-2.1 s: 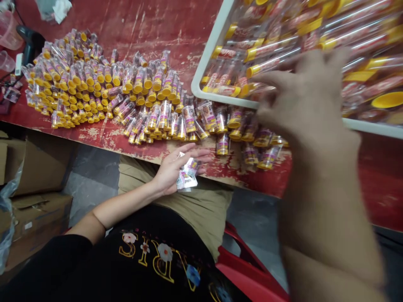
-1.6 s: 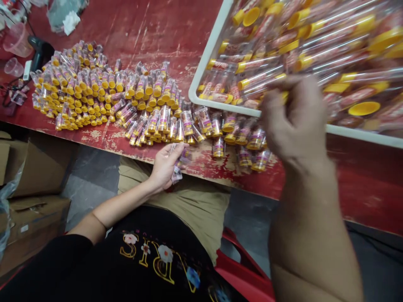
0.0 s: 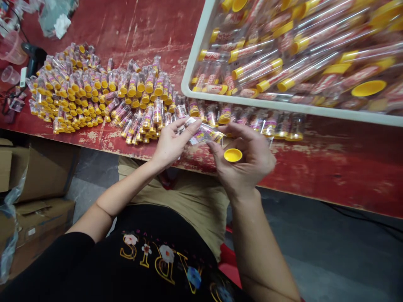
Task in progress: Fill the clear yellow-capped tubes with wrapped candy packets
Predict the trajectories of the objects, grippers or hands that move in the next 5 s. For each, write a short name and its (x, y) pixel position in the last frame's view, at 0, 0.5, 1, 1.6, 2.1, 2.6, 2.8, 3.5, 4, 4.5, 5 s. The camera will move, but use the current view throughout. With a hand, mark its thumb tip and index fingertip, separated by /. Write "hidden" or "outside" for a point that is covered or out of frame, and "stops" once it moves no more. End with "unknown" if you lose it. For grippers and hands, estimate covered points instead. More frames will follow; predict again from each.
bunch of printed plastic wrappers: (190, 132) (181, 132) (178, 148) (181, 168) (185, 174) (184, 178) (191, 180) (198, 176) (182, 171) (194, 161) (200, 160)
clear yellow-capped tube: (233, 156) (235, 145) (227, 153) (244, 153) (226, 165) (211, 164) (216, 160) (222, 142) (216, 131) (211, 122) (206, 113)
clear yellow-capped tube: hidden hidden hidden hidden hidden hidden hidden hidden hidden (222, 133) (242, 155)
left hand: (207, 118)/(203, 124) (193, 115)/(189, 119) (194, 133)/(189, 140) (198, 133)/(190, 145) (201, 140)/(202, 148) (211, 144)/(204, 160) (225, 155)/(215, 167) (223, 140)/(220, 153) (191, 142)/(191, 141) (206, 126)/(197, 130) (217, 119)/(202, 144)
right hand: (205, 145)/(225, 126) (213, 131)/(229, 118) (193, 143)/(204, 134) (246, 157)/(253, 138) (218, 173)/(246, 165) (217, 179)/(233, 163) (219, 173)/(225, 161) (230, 150)/(234, 145) (224, 85)/(218, 81) (201, 128)/(206, 117) (255, 145)/(252, 128)

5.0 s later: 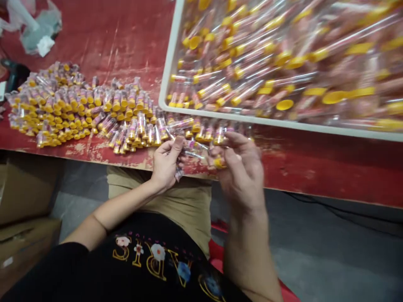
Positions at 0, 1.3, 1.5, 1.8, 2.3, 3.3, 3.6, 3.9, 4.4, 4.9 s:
bunch of printed plastic wrappers: (179, 166) (174, 175) (170, 174) (173, 173) (174, 174) (161, 180) (158, 171) (159, 164) (157, 161) (156, 164)
clear yellow-capped tube: (211, 159) (197, 168) (195, 168) (192, 164) (190, 166) hidden hidden hidden hidden hidden
clear yellow-capped tube: hidden hidden hidden hidden hidden hidden hidden hidden (199, 138) (207, 154)
left hand: (187, 133)/(180, 152) (196, 157)/(188, 151) (193, 159)/(190, 148) (199, 175)/(199, 156) (200, 179)/(200, 159) (165, 165)/(163, 152) (161, 152)/(161, 147) (164, 146)/(162, 153) (165, 145)/(161, 148) (164, 140)/(159, 155)
right hand: (218, 151)/(216, 137) (196, 184)/(211, 158) (191, 182)/(203, 166) (194, 178)/(208, 163) (197, 177)/(202, 167) (195, 117)/(190, 108) (224, 81)/(215, 103) (229, 86)/(224, 103) (184, 139)/(189, 125) (211, 154)/(200, 148)

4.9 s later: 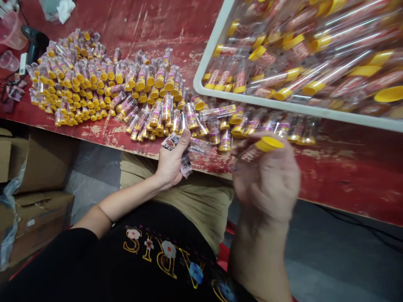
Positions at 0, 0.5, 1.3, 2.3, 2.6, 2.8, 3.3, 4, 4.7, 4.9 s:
bunch of printed plastic wrappers: (179, 154) (190, 166) (206, 159) (204, 157) (213, 165) (217, 161) (269, 161) (251, 172) (248, 172) (244, 173)
clear yellow-capped tube: (257, 149) (242, 165) (231, 164) hidden hidden hidden hidden hidden hidden hidden
clear yellow-capped tube: hidden hidden hidden hidden (294, 143) (312, 149) (385, 162) hidden outside outside
left hand: (196, 126)/(183, 144) (215, 137)/(199, 149) (251, 168)/(224, 164) (227, 135)/(226, 136) (236, 133)/(228, 134) (248, 130)/(224, 132) (315, 129)/(258, 138) (326, 147)/(251, 157) (320, 150)/(257, 162) (312, 151)/(253, 163)
right hand: (266, 149)/(247, 140) (238, 177)/(267, 162) (234, 173)/(244, 167) (328, 70)/(325, 68) (238, 142)/(250, 136) (247, 136)/(236, 139) (294, 129)/(276, 137) outside (318, 198)/(387, 207) (339, 203)/outside

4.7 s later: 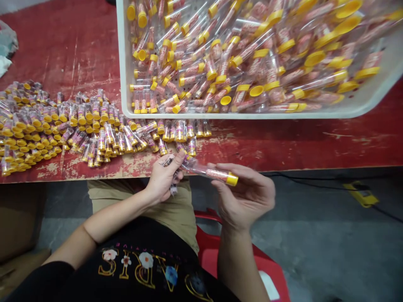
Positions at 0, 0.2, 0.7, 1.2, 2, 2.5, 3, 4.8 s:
bunch of printed plastic wrappers: (173, 174) (171, 175) (168, 177) (173, 177) (177, 180) (161, 173) (158, 177) (166, 171)
clear yellow-capped tube: (214, 174) (220, 174) (202, 175) (188, 168) (192, 162) (203, 142) (203, 142) hidden
left hand: (193, 150)/(178, 164) (191, 151)/(177, 166) (188, 154)/(177, 168) (202, 170)/(192, 164) (192, 162)/(188, 163) (175, 161)/(170, 153) (172, 162)/(168, 160) (180, 160)/(177, 169)
right hand: (209, 179)/(234, 174) (218, 179)/(242, 172) (203, 179)/(226, 173) (199, 181)/(203, 171) (204, 165)/(208, 162) (229, 122)/(231, 112) unknown

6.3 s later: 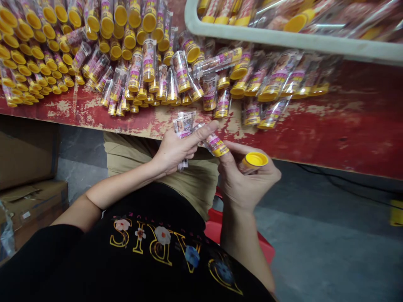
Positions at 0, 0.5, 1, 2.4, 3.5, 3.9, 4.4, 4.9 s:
bunch of printed plastic wrappers: (183, 134) (174, 132) (184, 144) (201, 151) (212, 160) (209, 159) (184, 154) (191, 144)
clear yellow-capped tube: (213, 141) (207, 121) hidden hidden hidden hidden hidden hidden
clear yellow-capped tube: (253, 162) (224, 136) (237, 138) (296, 149) (250, 142) (245, 141) (228, 105) hidden
left hand: (232, 118)/(197, 136) (183, 115)/(189, 115) (203, 120)/(198, 125) (247, 104)/(207, 127) (293, 175)/(238, 147) (289, 177)/(240, 144) (199, 122)/(196, 123) (220, 97)/(219, 98)
right hand: (219, 150)/(224, 143) (223, 136)/(218, 122) (209, 128)/(212, 130) (298, 156)/(340, 135) (245, 159)/(267, 153) (244, 156)/(257, 156) (233, 121)/(231, 115) (306, 6)/(296, 6)

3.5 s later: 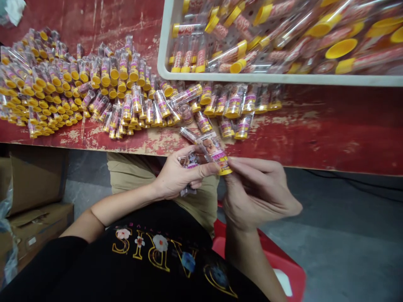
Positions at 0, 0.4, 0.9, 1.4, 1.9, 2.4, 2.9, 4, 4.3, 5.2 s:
bunch of printed plastic wrappers: (190, 169) (189, 169) (175, 167) (176, 158) (178, 157) (172, 150) (176, 159) (179, 164) (177, 165) (176, 168)
clear yellow-capped tube: (215, 154) (213, 153) (203, 126) hidden hidden hidden hidden hidden hidden hidden
clear yellow-capped tube: hidden hidden hidden hidden (232, 135) (235, 140) (255, 138) (223, 160) (240, 162) (198, 154)
left hand: (237, 174)/(211, 158) (238, 177)/(212, 155) (181, 141)/(181, 141) (187, 123)/(191, 123) (186, 122)/(193, 133) (189, 125)/(183, 135) (191, 118)/(178, 139) (200, 133)/(192, 142) (188, 124)/(180, 141) (207, 143)/(197, 153)
right hand: (219, 167)/(229, 161) (218, 165)/(225, 163) (210, 137)/(207, 133) (240, 61)/(233, 62) (197, 127)/(200, 127) (196, 134)/(200, 128) (269, 139)/(245, 121) (203, 150)/(209, 151) (258, 144)/(236, 153) (203, 171)/(209, 155)

